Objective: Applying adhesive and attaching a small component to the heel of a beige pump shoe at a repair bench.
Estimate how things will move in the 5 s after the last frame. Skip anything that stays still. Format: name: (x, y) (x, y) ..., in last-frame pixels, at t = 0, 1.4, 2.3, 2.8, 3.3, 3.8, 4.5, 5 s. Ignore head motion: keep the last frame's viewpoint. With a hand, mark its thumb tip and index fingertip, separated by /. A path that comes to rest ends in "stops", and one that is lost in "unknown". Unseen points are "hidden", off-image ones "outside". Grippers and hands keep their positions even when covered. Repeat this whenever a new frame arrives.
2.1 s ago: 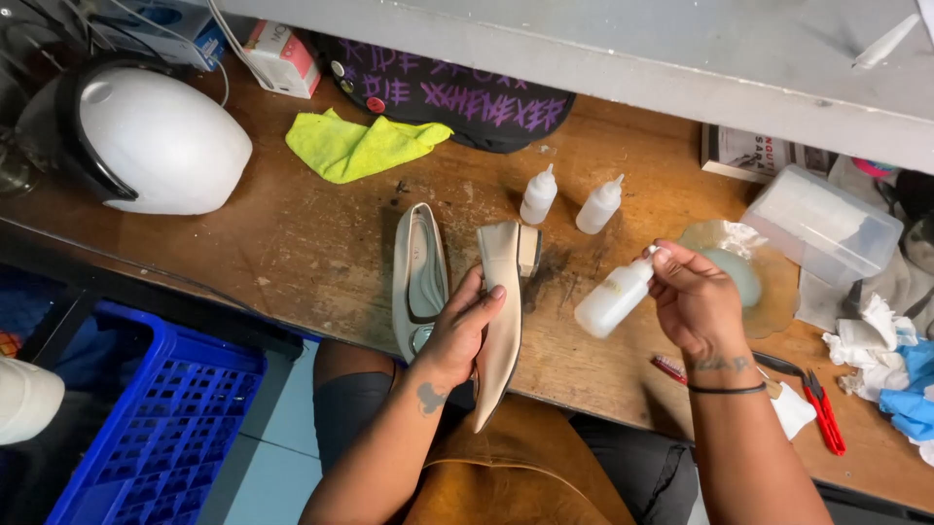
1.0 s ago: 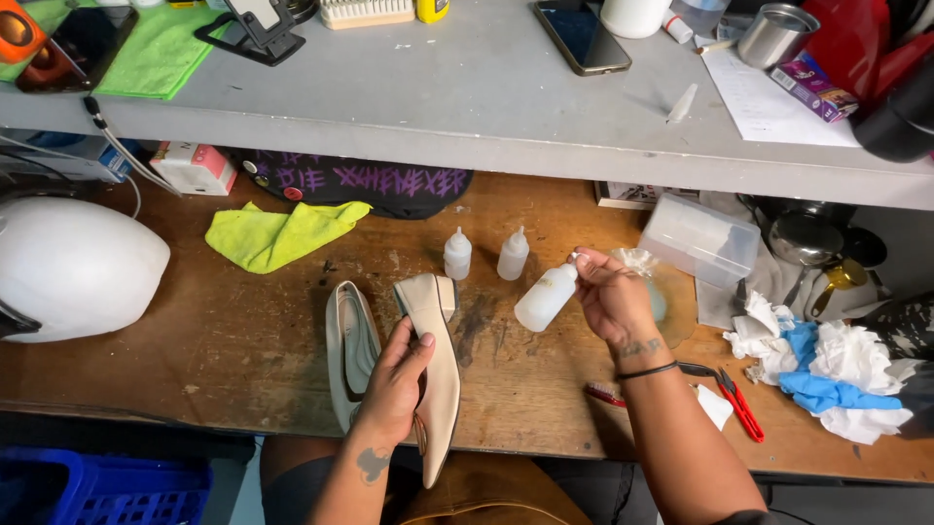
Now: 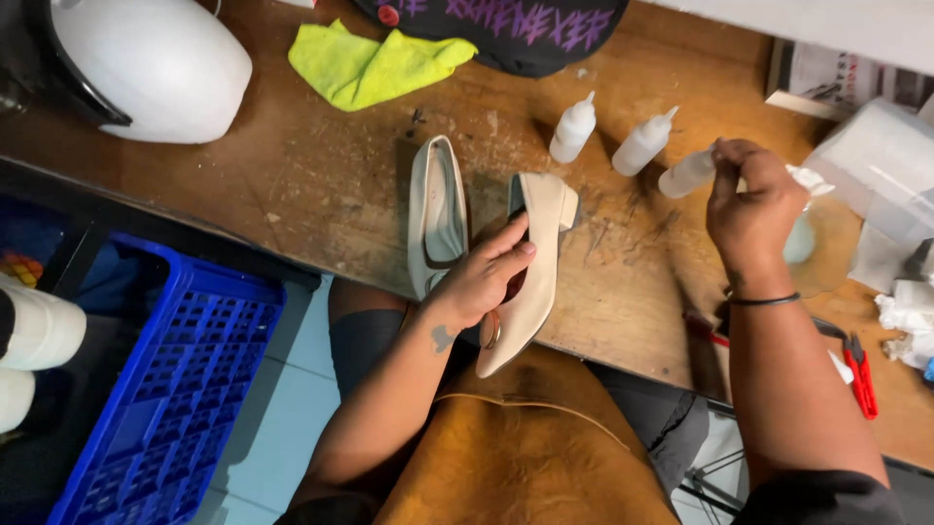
beige pump shoe: (534, 270) (561, 260) (561, 260) (553, 273) (547, 274) (547, 267) stops
large translucent squeeze bottle: (687, 174) (707, 165) (707, 165) (700, 170) (671, 244) (684, 192) (696, 174) (696, 174)
small folded white pad: (715, 149) (652, 301) (772, 145) (727, 141) (712, 183) (744, 157) (604, 303) (577, 319)
left hand: (529, 246)/(529, 214) (644, 294)/(648, 292) (599, 293)/(600, 273) (589, 322)/(570, 291) (583, 312)/(542, 311) (552, 276)/(527, 312) (576, 295)/(557, 313) (571, 293)/(564, 296)
right hand: (729, 154)/(720, 156) (657, 307)/(650, 302) (781, 157)/(773, 152) (736, 149)/(731, 144) (709, 190)/(710, 189) (747, 157)/(747, 173) (602, 305)/(608, 311) (581, 334)/(573, 332)

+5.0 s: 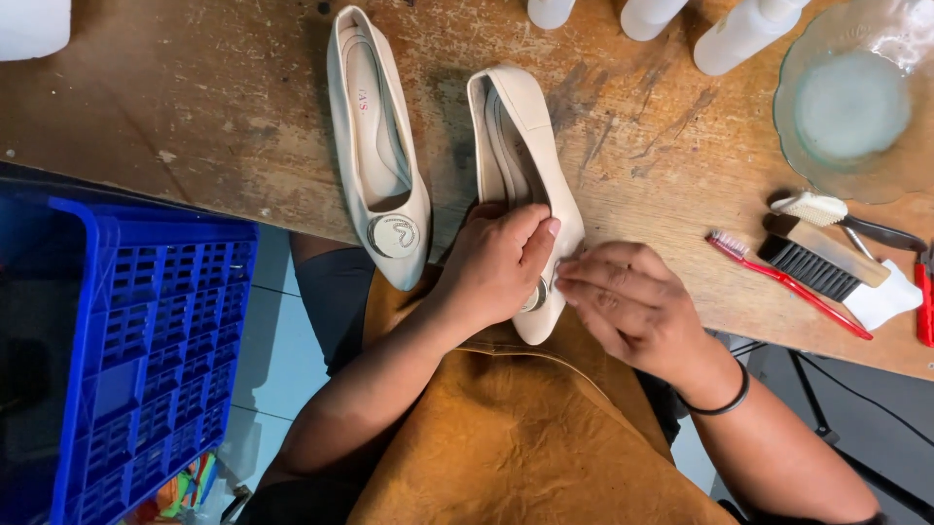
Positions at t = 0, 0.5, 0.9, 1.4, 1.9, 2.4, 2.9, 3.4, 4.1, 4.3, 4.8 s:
small folded white pad: (559, 271) (547, 310) (542, 316) (562, 299) (550, 328) (544, 338) (566, 256) (575, 239) (564, 257) (562, 262) (564, 254)
left hand: (556, 227)/(548, 230) (556, 224)/(548, 227) (558, 224)/(549, 225) (565, 219)/(556, 220) (568, 216)/(557, 221) (565, 218)/(556, 219) (553, 221)/(545, 236) (557, 234)/(542, 259) (561, 232)/(556, 249) stops
right hand: (564, 290)/(554, 288) (560, 333)/(550, 326) (551, 342)/(542, 336) (572, 327)/(559, 312) (561, 352)/(548, 344) (558, 366)/(545, 355) (579, 270)/(563, 261) (591, 248)/(577, 246) (579, 277)/(563, 270) (577, 280)/(559, 279) (575, 269)/(563, 267)

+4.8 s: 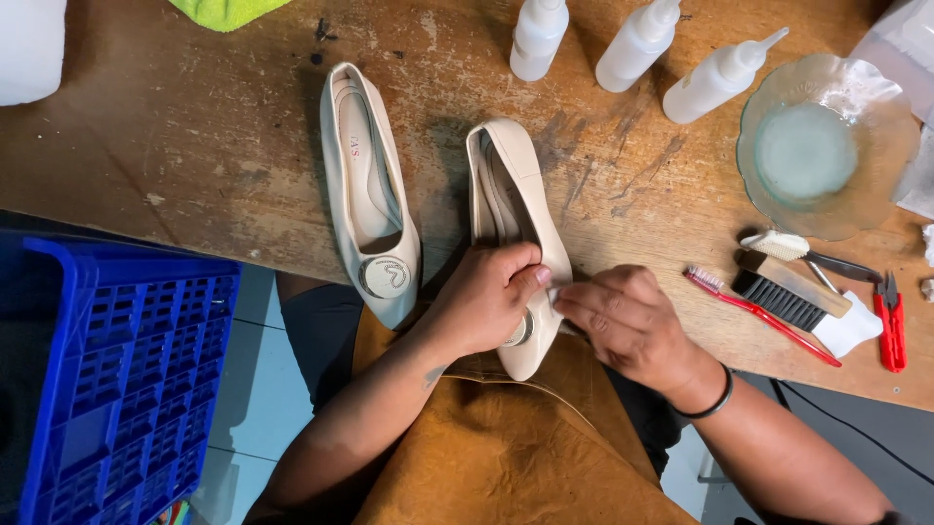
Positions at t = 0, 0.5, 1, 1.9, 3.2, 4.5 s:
beige pump shoe: (522, 239) (519, 236) (508, 242) (505, 232) (503, 241) (526, 238)
small translucent squeeze bottle: (537, 39) (537, 39) (537, 39) (520, 43) (551, 71) hidden
small folded white pad: (553, 295) (544, 303) (692, 86) hidden hidden (582, 320)
left hand: (544, 271)/(542, 289) (542, 271)/(537, 288) (537, 288)/(523, 292) (502, 274)/(505, 272) (509, 292)/(531, 271) (520, 300)/(564, 255)
right hand: (564, 309)/(552, 307) (562, 313)/(547, 309) (717, 90)/(725, 81) outside (570, 19)/(561, 14) (590, 320)/(590, 315)

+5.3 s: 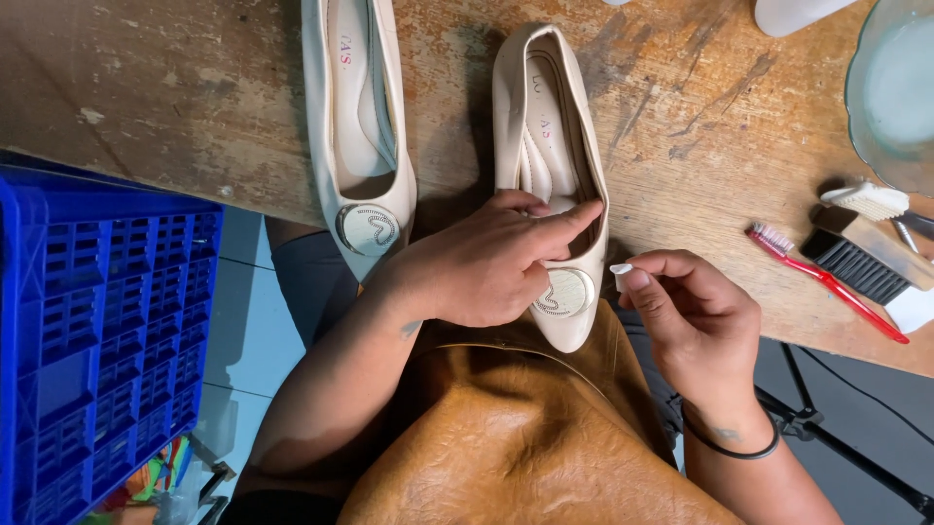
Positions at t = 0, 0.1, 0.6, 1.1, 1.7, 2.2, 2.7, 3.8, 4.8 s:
small folded white pad: (620, 268) (619, 266) (622, 267) (605, 266) (589, 278) (570, 277) hidden (598, 282) (614, 268)
right hand: (632, 278)/(630, 273) (632, 274)/(630, 270) (632, 267)/(632, 259) (616, 266)/(615, 260) (604, 281)/(594, 274) (581, 268)/(574, 272) (563, 268)/(563, 269) (606, 273)/(608, 278) (626, 265)/(621, 270)

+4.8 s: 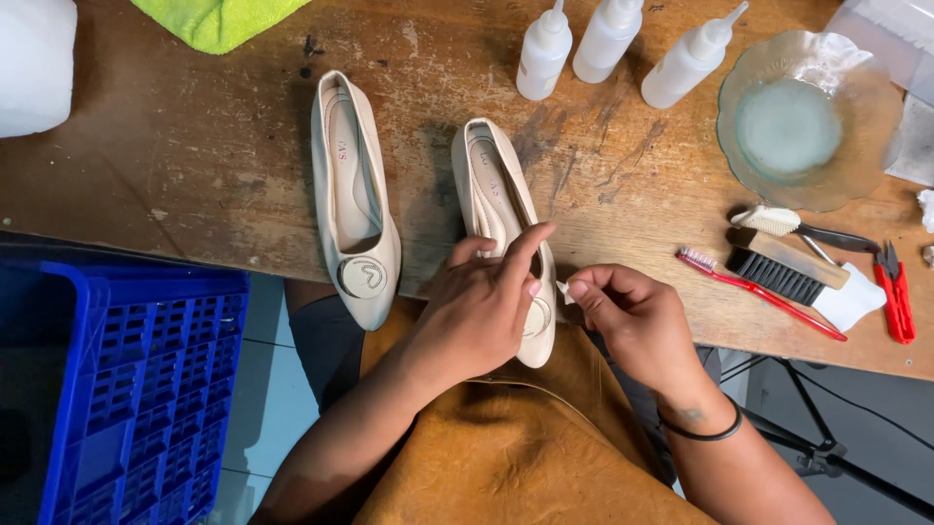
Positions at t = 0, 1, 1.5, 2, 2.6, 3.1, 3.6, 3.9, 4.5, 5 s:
small folded white pad: (565, 292) (526, 293) (520, 292) (540, 311) (547, 316) (555, 311) (556, 306) (557, 309) (553, 311) (539, 331)
left hand: (529, 292)/(544, 226) (519, 276)/(532, 228) (518, 272)/(530, 229) (530, 280)/(538, 228) (534, 270)/(542, 224) (534, 253)/(541, 220) stops
right hand: (574, 287)/(571, 293) (534, 294)/(531, 290) (541, 298)/(526, 291) (551, 320)/(542, 311) (550, 326)/(547, 316) (555, 320)/(560, 320) (558, 308)/(563, 312) (562, 313)/(565, 318) (559, 317)/(561, 321) (548, 339)/(547, 330)

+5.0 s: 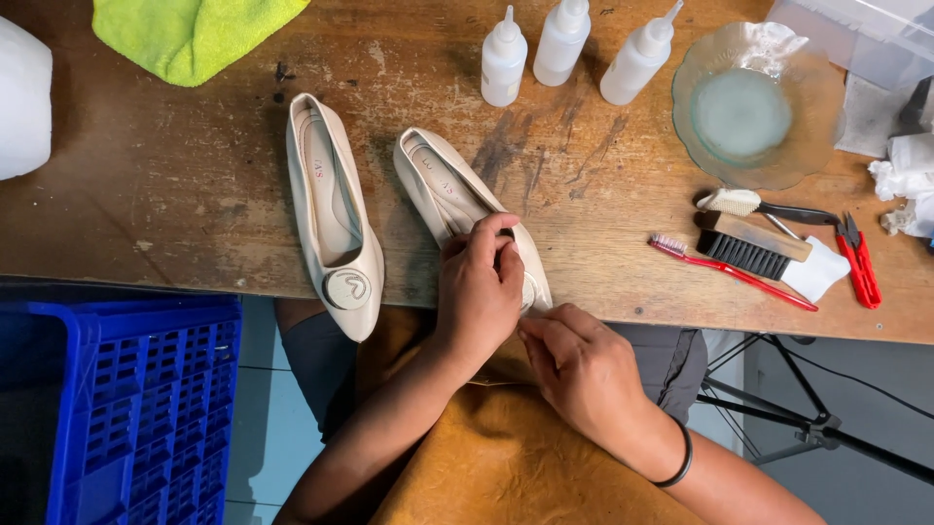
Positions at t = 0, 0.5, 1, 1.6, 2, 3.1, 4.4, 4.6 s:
beige pump shoe: (477, 225) (473, 225) (476, 225) (477, 224) (458, 239) (455, 258) (461, 259) (463, 257)
small folded white pad: (522, 322) (531, 314) (569, 296) (543, 324) (503, 340) (484, 298) (460, 348) (458, 324)
left hand: (508, 246)/(513, 219) (511, 248)/(513, 221) (510, 245)/(512, 220) (511, 250)/(515, 224) (469, 271)/(475, 246) (455, 288)/(477, 251) (445, 274)/(459, 215) (447, 273)/(462, 217)
right hand: (531, 329)/(530, 320) (538, 321)/(536, 315) (577, 301)/(572, 299) (559, 328)/(547, 328) (521, 335)/(508, 340) (499, 313)/(487, 308) (470, 346)/(477, 350) (470, 326)/(473, 329)

